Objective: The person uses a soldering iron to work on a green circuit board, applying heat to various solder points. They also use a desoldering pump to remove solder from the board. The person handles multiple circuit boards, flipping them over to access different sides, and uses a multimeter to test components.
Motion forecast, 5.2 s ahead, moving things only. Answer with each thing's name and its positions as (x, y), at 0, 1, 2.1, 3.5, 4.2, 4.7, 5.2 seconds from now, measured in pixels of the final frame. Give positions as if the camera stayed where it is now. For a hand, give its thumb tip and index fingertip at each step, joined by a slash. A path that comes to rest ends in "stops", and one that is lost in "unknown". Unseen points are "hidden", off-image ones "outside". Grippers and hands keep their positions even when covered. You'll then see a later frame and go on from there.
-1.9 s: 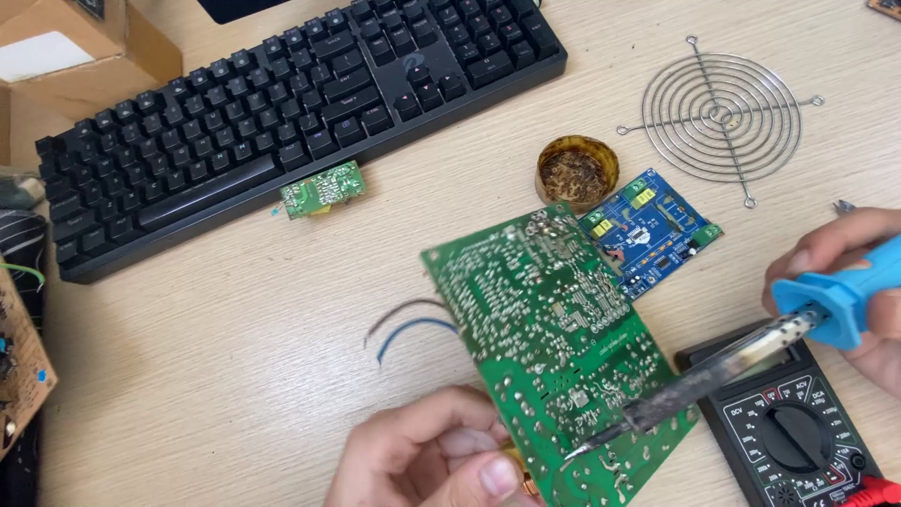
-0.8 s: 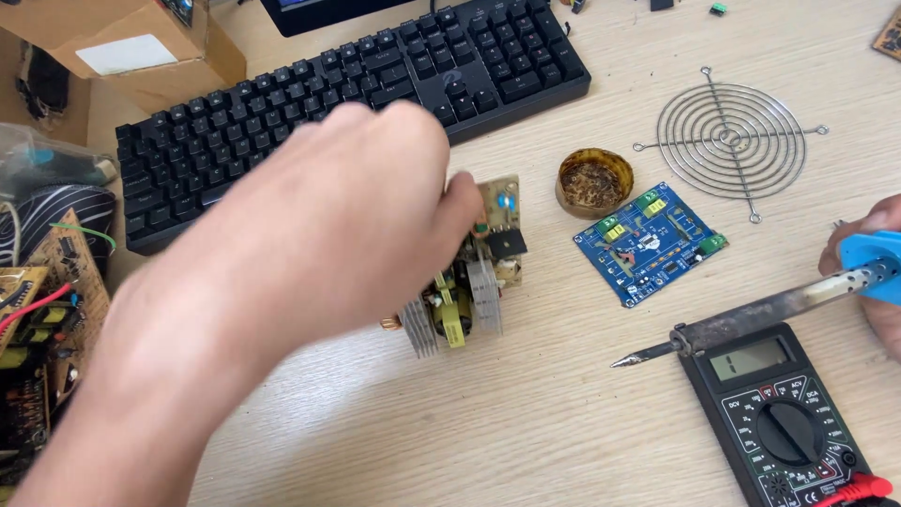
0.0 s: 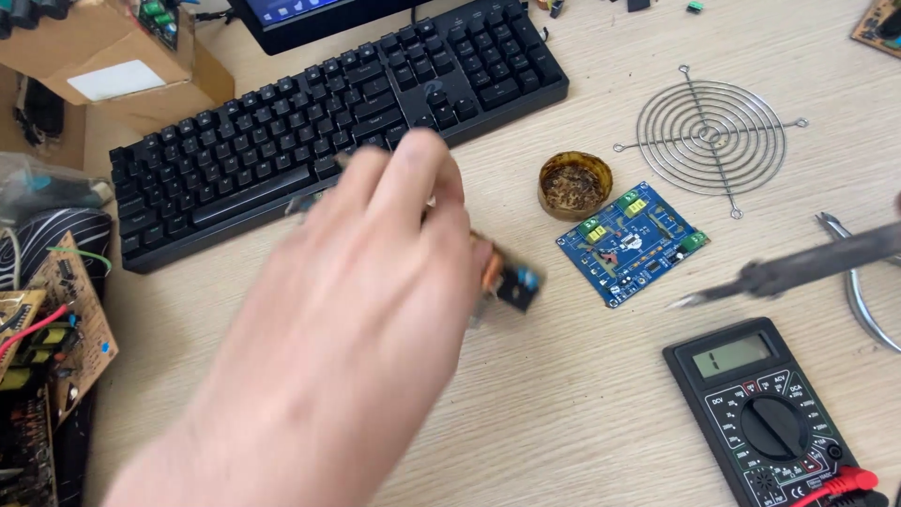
large green circuit board with heatsinks: (472, 261) (524, 356) (568, 370) (567, 356) stops
blue-handled soldering iron: (880, 244) (777, 315) (802, 308) (804, 339) hidden hidden (830, 354)
small yellow box capacitor: hidden (493, 413) (524, 435) (513, 428) stops
left hand: (484, 259)/(440, 263) (481, 395)/(486, 422) (519, 405)/(518, 441) (509, 410)/(495, 421) stops
right hand: (866, 214)/(875, 233) (853, 302)/(778, 259) (865, 302)/(833, 237) (882, 316)/(861, 269) unknown

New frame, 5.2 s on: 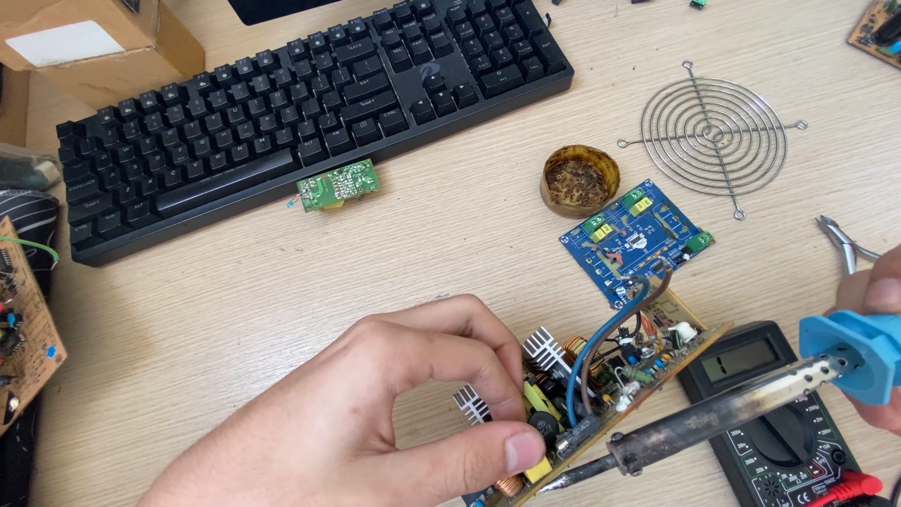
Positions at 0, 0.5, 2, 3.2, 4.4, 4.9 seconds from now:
blue-handled soldering iron: (831, 366) (812, 357) (821, 346) (809, 354) (816, 354) (819, 358)
right hand: outside/(873, 292) (883, 282)/(842, 283) (856, 276)/(879, 314) outside/(835, 288) outside/(845, 277) outside/(849, 292)

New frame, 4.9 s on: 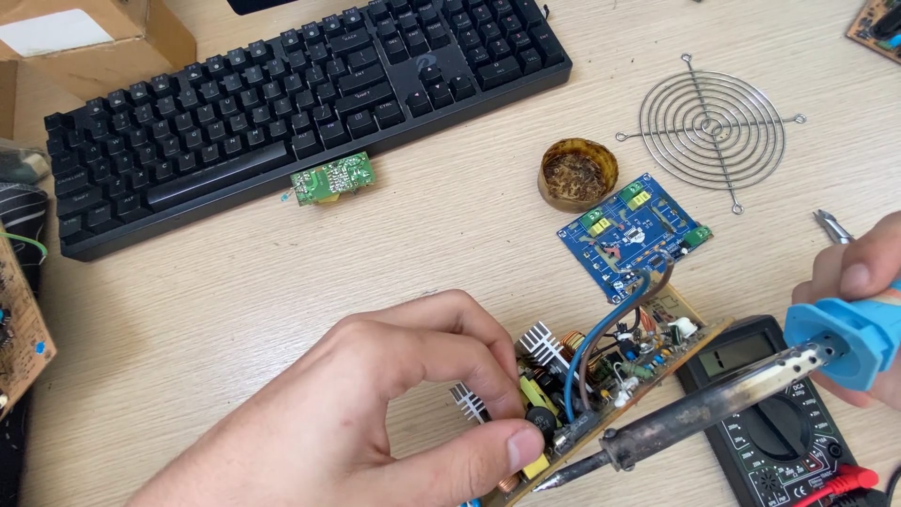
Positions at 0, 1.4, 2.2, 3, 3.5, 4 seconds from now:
left hand: (531, 443)/(515, 447) (533, 440)/(517, 448) (531, 429)/(512, 446) (532, 439)/(513, 449) (528, 433)/(497, 455) (531, 432)/(521, 470)

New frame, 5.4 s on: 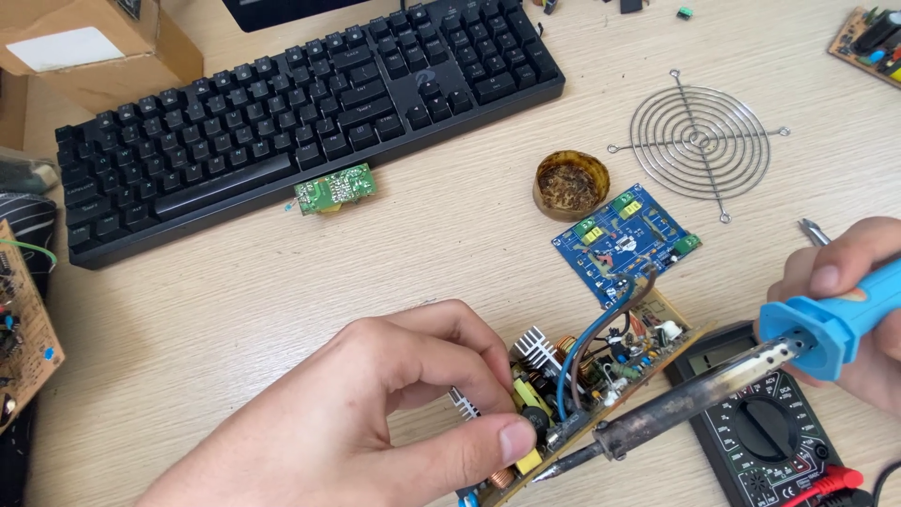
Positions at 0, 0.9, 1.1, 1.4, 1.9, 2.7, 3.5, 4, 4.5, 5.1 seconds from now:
large green circuit board with heatsinks: (583, 384) (581, 372) (579, 370) (575, 368) (575, 370) (578, 368) (585, 376) stops
blue-handled soldering iron: (791, 344) (787, 338) (787, 340) (783, 337) (780, 337) (790, 338) (780, 343) (777, 341) stops
left hand: (528, 436)/(512, 466) (525, 434)/(511, 445) (520, 434)/(506, 441) (507, 431)/(501, 437) (507, 432)/(497, 437) (515, 432)/(498, 443) (531, 430)/(504, 441) (529, 424)/(496, 449) (528, 422)/(489, 438) (532, 424)/(486, 445)
right hand: (883, 323)/(819, 288) (895, 322)/(813, 284) outside/(815, 287) (894, 324)/(813, 283) (891, 325)/(812, 284) outside/(824, 282) (900, 329)/(814, 290) (895, 324)/(810, 284) stops

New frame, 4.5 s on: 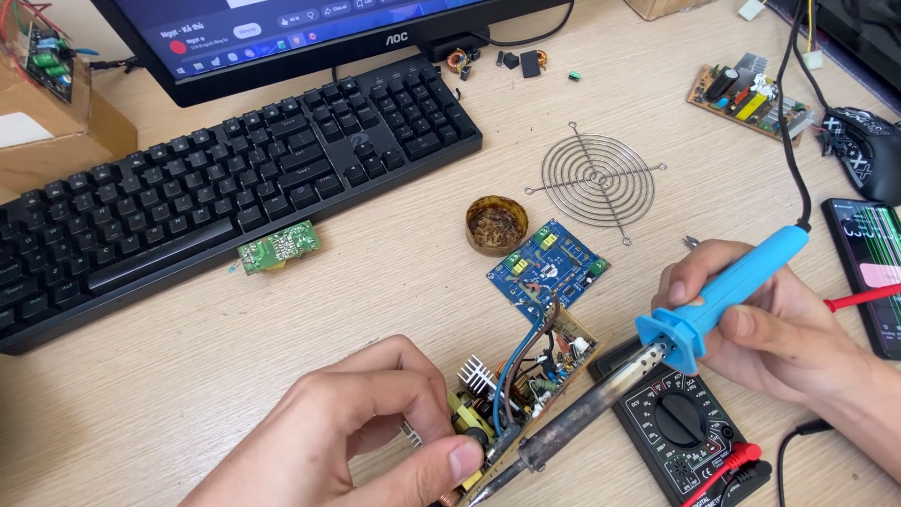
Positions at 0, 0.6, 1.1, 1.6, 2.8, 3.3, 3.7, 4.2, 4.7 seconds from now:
small yellow box capacitor: (472, 479) (472, 482) (472, 480) (472, 481) (471, 476) (469, 477) (468, 472) (461, 449) (462, 470)
left hand: (471, 447)/(438, 469) (474, 449)/(436, 476) (473, 449)/(441, 476) (476, 449)/(437, 475) (474, 443)/(436, 469) (472, 443)/(440, 471) (469, 439)/(440, 467) (444, 396)/(448, 443) (452, 450)/(441, 461)

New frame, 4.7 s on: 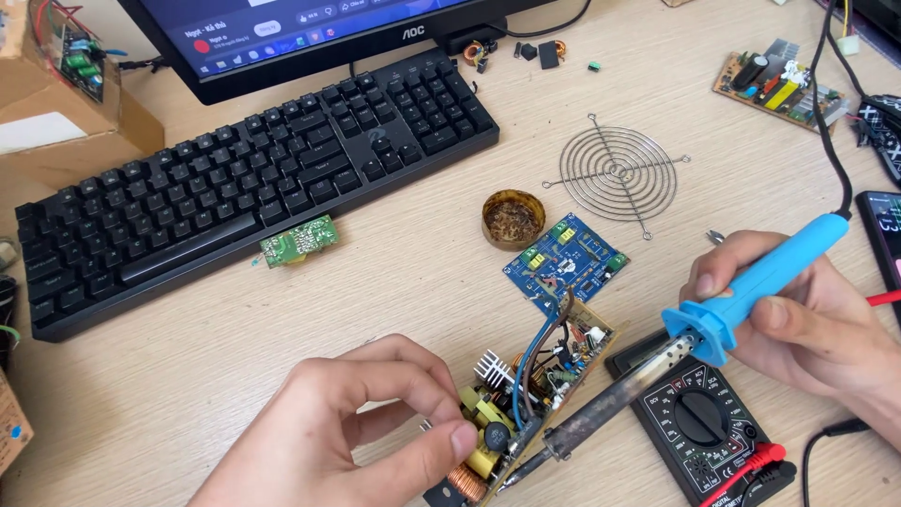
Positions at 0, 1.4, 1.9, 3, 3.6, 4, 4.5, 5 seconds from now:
large green circuit board with heatsinks: (524, 401) (524, 415) stops
blue-handled soldering iron: (690, 338) (788, 310) (823, 269) (818, 271) (815, 278) (787, 280) (739, 293) (713, 287)
small yellow box capacitor: (480, 461) hidden outside (417, 430) (316, 335) (252, 299) (214, 295) (214, 295)
left hand: (470, 440)/(459, 451) (514, 497)/(484, 450) outside/(520, 504) (416, 419)/(419, 421) (339, 314)/(317, 323) (260, 310)/(251, 281) (202, 309)/(196, 269) (546, 491)/(500, 397)
right hand: (765, 311)/(707, 290) (889, 273)/(794, 259) outside/(831, 220) (859, 197)/(828, 218) (845, 203)/(815, 225) (829, 212)/(774, 235) (778, 228)/(728, 252) (757, 224)/(711, 243)

